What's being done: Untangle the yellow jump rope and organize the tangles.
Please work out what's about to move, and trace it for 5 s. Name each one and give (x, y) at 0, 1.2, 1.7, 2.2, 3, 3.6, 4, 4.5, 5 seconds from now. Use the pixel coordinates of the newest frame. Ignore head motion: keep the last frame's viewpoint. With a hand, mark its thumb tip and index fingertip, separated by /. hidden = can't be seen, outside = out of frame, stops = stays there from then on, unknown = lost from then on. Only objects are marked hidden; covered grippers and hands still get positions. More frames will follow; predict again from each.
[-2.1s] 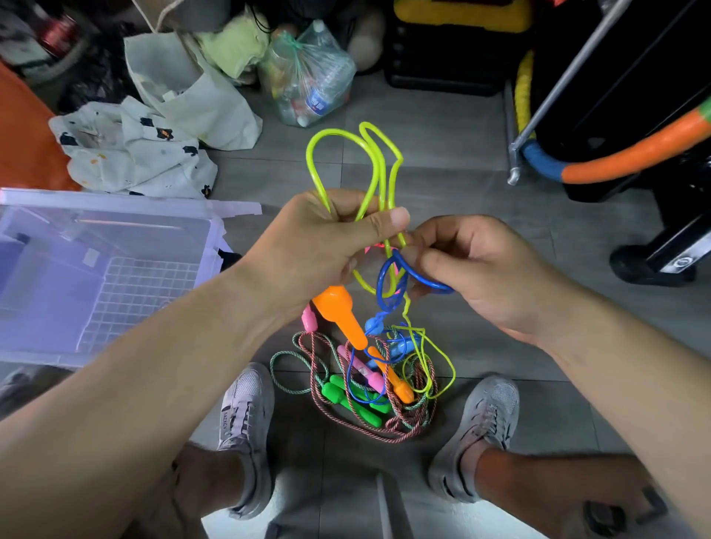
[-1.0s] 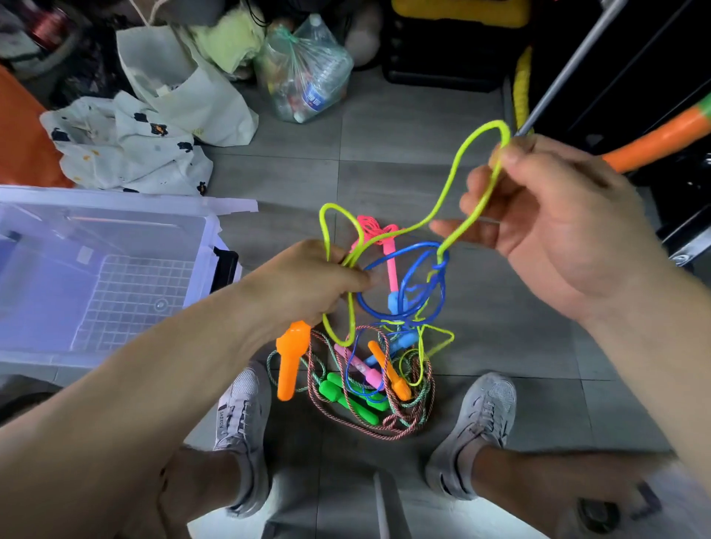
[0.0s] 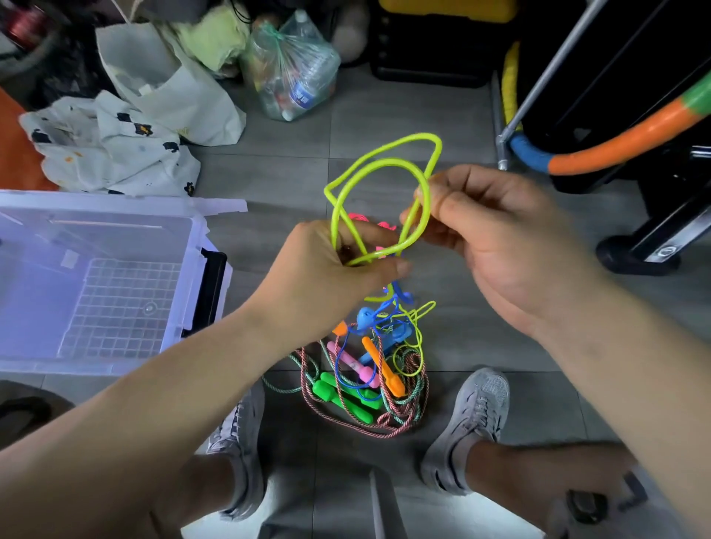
yellow jump rope with orange handles: (372, 244) (331, 235) (337, 238) (330, 218) (379, 259) (337, 248) (366, 265) (354, 256) (314, 222)
blue jump rope: (383, 322) (371, 307) (360, 315) (369, 303) (390, 322) (366, 317) (374, 330) (373, 321) (368, 313)
left hand: (401, 265)/(407, 255) (346, 212)/(351, 243) (348, 208)/(346, 247) (350, 213)/(363, 220) (399, 271)/(410, 289) (362, 221)/(360, 235) (380, 283)/(392, 279) (380, 263)/(382, 278) (320, 185)/(327, 197)
right hand: (418, 193)/(418, 203) (381, 258)/(397, 265) (369, 291)/(361, 262) (389, 242)/(403, 263) (442, 179)/(445, 204) (365, 290)/(355, 285) (415, 204)/(423, 221) (422, 209)/(410, 250) (399, 350)/(401, 352)

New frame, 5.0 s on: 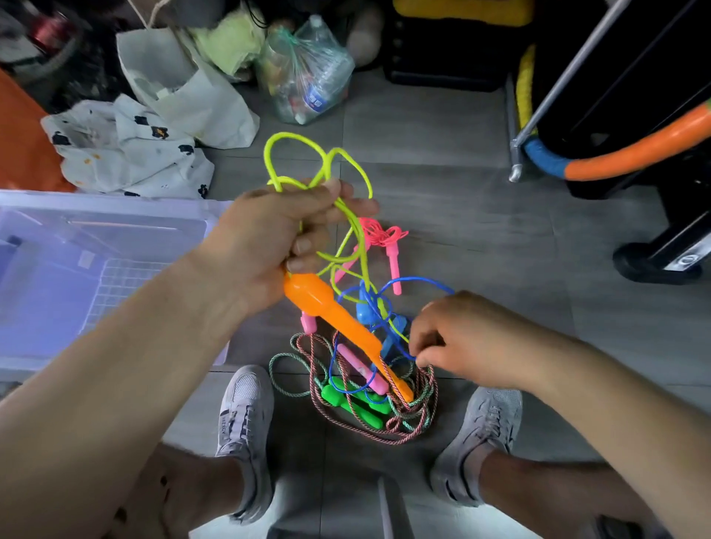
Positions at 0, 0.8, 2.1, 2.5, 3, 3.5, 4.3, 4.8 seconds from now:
yellow jump rope with orange handles: (331, 228) (364, 259) (370, 259) (311, 210) (374, 265) (345, 234) (380, 273) (351, 238)
blue jump rope: (383, 320) (380, 336) (397, 330) (417, 339) (390, 334) (383, 342) (412, 336) (374, 314)
left hand: (339, 191)/(346, 203) (375, 218)/(389, 224) (405, 233)/(383, 259) (300, 149)/(297, 184) (414, 281)/(389, 307) (361, 205)/(359, 216) (412, 313)/(400, 315) (394, 260)/(385, 266)
right hand: (415, 359)/(417, 360) (372, 304)/(379, 306) (420, 238)/(423, 249) (420, 307)/(438, 324) (430, 215)/(420, 239) (386, 293)/(378, 305) (420, 232)/(422, 245) (390, 270)/(385, 284)

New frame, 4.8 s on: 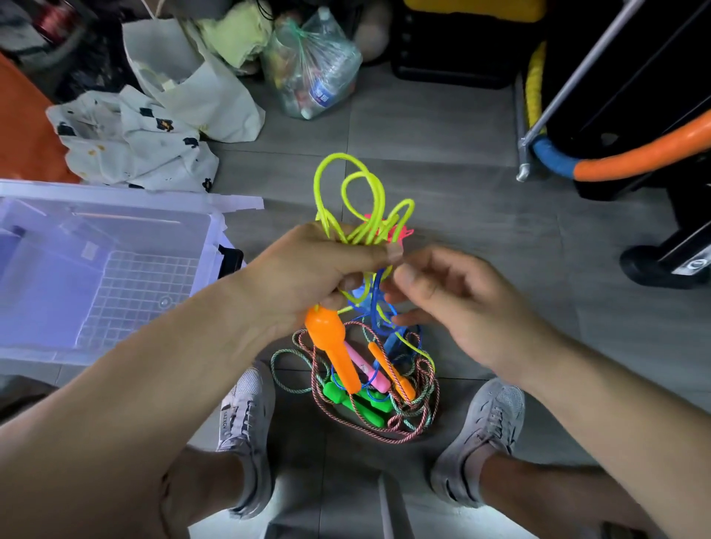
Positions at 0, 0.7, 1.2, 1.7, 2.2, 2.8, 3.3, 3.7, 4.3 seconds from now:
yellow jump rope with orange handles: (358, 236) (358, 237) (344, 229) (315, 206) (344, 231) (295, 189) (388, 259) (367, 230) (351, 226)
blue jump rope: (380, 313) (383, 321) (382, 336) (403, 363) (371, 332) (402, 324) (408, 334) (387, 305) (393, 313)
left hand: (401, 258)/(392, 264) (408, 269)/(390, 273) (374, 213)/(379, 228) (332, 176)/(331, 188) (367, 211)/(373, 220) (337, 187)/(329, 216) (433, 299)/(422, 301) (410, 249)/(406, 255) (396, 240)/(391, 242)
right hand: (397, 269)/(391, 283) (378, 296)/(399, 306) (383, 311)/(373, 290) (392, 323)/(417, 339) (381, 318)/(374, 277) (417, 268)/(407, 283) (446, 211)/(437, 233) (400, 282)/(395, 273) (393, 279)/(412, 274)

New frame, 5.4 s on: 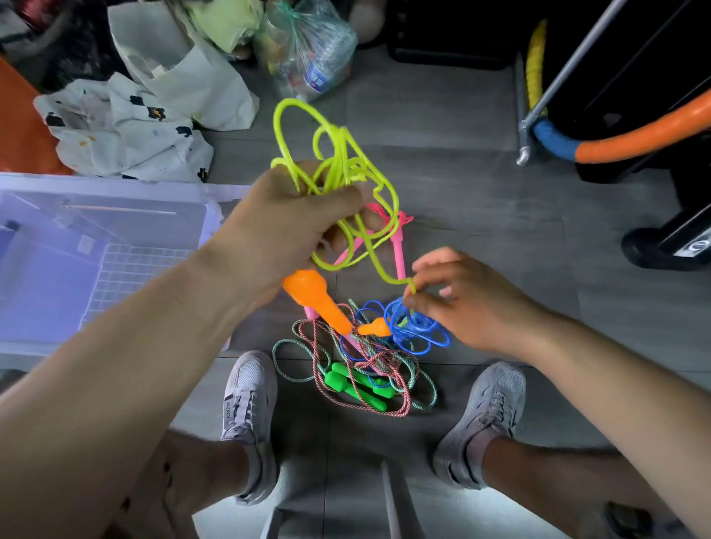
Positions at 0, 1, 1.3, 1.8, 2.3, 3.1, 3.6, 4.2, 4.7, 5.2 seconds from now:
yellow jump rope with orange handles: (339, 194) (373, 262) (372, 252) (335, 208) (367, 237) (358, 214) (336, 203) (356, 219) (356, 254) (365, 282)
blue jump rope: (411, 326) (434, 324) (404, 312) (410, 316) (412, 325) (399, 305) (401, 335) (407, 341) (381, 340) (378, 333)
left hand: (366, 193)/(364, 210) (421, 310)/(386, 300) (406, 281)/(378, 294) (360, 208)/(358, 216) (419, 262)/(404, 267) (384, 212)/(386, 216) (353, 190)/(351, 196) (381, 217)/(373, 225) (387, 261)/(375, 281) (378, 216)/(375, 271)
right hand: (404, 301)/(406, 306) (396, 293)/(409, 294) (402, 286)/(410, 287) (416, 294)/(421, 306) (387, 278)/(398, 296) (388, 299)/(386, 274) (379, 306)/(383, 284) (393, 315)/(402, 301) (422, 321)/(407, 299) (418, 228)/(437, 251)

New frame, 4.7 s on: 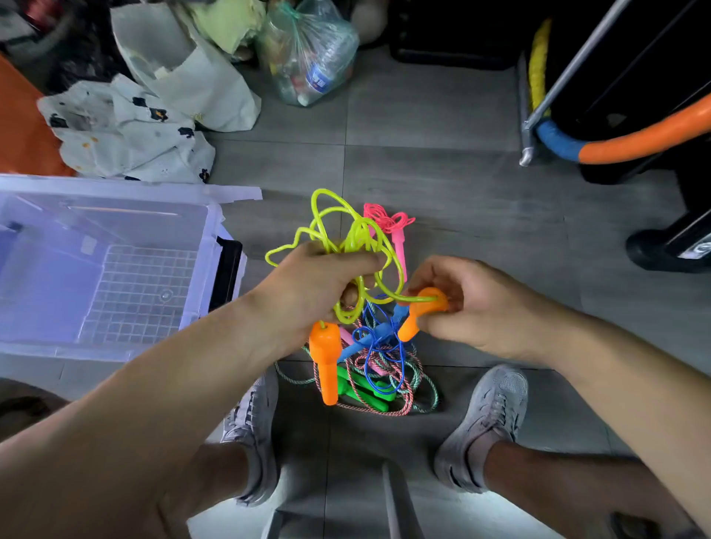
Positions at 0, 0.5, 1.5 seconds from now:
yellow jump rope with orange handles: (355, 256) (364, 284) (332, 276)
left hand: (387, 263)/(374, 282) (377, 218)/(374, 273) (328, 162)/(377, 210)
right hand: (422, 324)/(406, 301) (417, 230)/(437, 253) (374, 291)/(375, 292)

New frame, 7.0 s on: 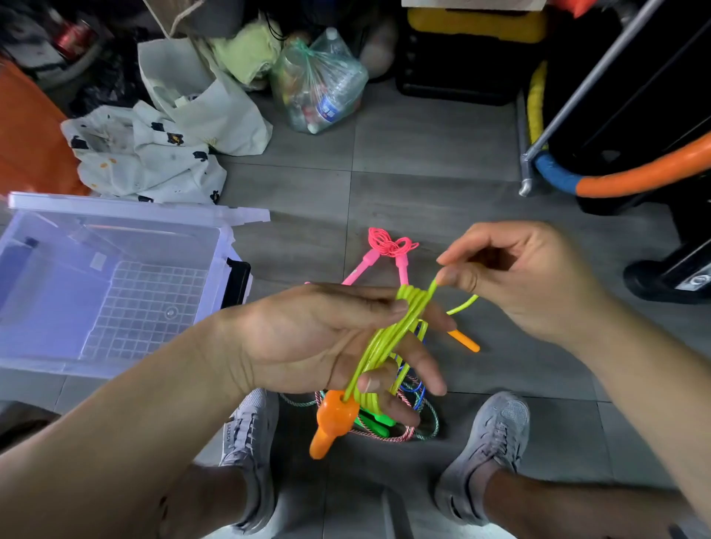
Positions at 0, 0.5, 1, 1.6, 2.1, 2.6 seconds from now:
yellow jump rope with orange handles: (383, 345) (360, 267) (391, 335) (363, 271) (347, 260) (396, 348)
left hand: (415, 322)/(437, 368) (345, 205)/(387, 197) unknown
right hand: (440, 284)/(440, 265) (384, 313)/(391, 350) (413, 328)/(424, 313) (404, 304)/(392, 331) (386, 351)/(406, 363) (438, 290)/(453, 270)

